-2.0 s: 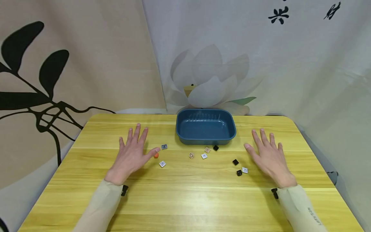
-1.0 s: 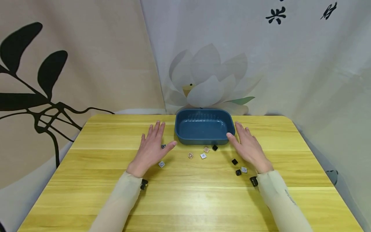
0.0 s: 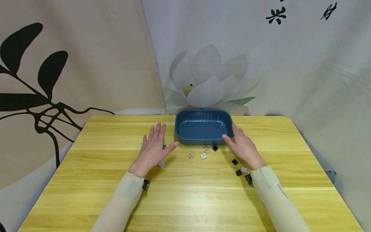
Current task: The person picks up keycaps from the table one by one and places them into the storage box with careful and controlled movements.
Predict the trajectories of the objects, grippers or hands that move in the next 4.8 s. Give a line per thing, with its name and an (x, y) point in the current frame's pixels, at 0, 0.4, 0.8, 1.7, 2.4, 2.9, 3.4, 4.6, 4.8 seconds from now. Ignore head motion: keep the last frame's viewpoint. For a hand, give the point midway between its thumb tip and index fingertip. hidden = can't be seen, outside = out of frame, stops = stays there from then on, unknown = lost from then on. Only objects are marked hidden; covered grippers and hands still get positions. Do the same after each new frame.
black keycap: (215, 148) (215, 148) (215, 148) (215, 148) (215, 148) (217, 150) (219, 152) (217, 132) (215, 129)

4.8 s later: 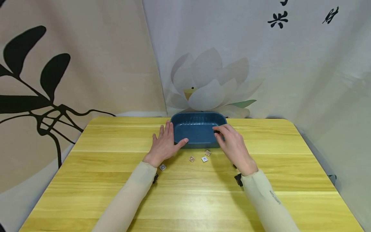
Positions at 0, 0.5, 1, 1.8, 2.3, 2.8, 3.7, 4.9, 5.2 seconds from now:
black keycap: (217, 131) (209, 129) (206, 129) (204, 130) (203, 134) stops
black keycap: (235, 166) (235, 166) (235, 166) (235, 166) (235, 166) (235, 166) (235, 166) (236, 161) (234, 157)
right hand: (210, 132) (202, 129) (198, 129) (197, 129) (207, 128) (215, 136) (225, 159) (230, 162) (228, 158)

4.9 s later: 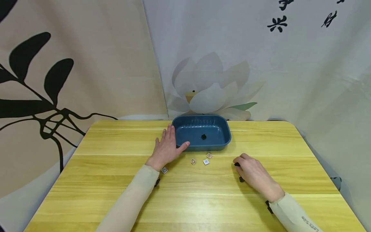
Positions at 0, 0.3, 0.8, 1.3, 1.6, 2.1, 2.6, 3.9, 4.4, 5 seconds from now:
black keycap: (237, 164) (235, 160) (229, 152) (225, 142) (222, 137) (218, 133) (215, 132) (210, 132) stops
right hand: (231, 164) (229, 160) (223, 152) (218, 143) (214, 138) (210, 134) (208, 133) (203, 131) (208, 129) (217, 135)

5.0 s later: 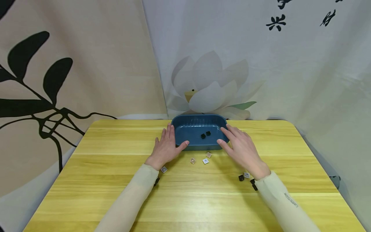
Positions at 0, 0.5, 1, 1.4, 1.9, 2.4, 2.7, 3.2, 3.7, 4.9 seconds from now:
white keycap: (247, 175) (247, 175) (247, 175) (247, 175) (247, 175) (247, 176) (248, 176) (248, 168) (243, 156) (225, 138)
right hand: (216, 135) (227, 146) (232, 162) (236, 172) (239, 176) (241, 178) (241, 178) (242, 169) (238, 157) (219, 139)

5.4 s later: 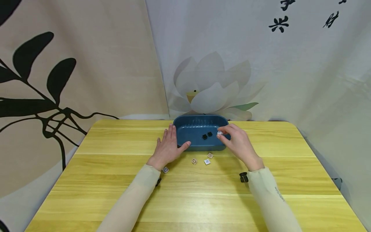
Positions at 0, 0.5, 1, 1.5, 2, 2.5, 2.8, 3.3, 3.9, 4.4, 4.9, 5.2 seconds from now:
white keycap: (220, 133) (215, 132) (212, 134) (212, 137) (211, 140) stops
right hand: (214, 134) (209, 133) (207, 135) (206, 135) (206, 133) (210, 134) (211, 137) (219, 146) (226, 163) (229, 174) (233, 178) (235, 180)

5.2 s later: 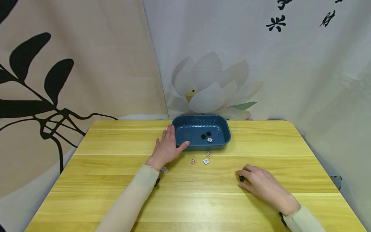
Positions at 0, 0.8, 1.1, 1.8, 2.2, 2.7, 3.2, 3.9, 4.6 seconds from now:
black keycap: (242, 179) (242, 178) (241, 176) (237, 169) (232, 163) (222, 153) (216, 140) (207, 132) (204, 132)
right hand: (233, 179) (235, 180) (234, 179) (231, 170) (226, 165) (216, 154) (209, 142) (201, 133) (197, 133)

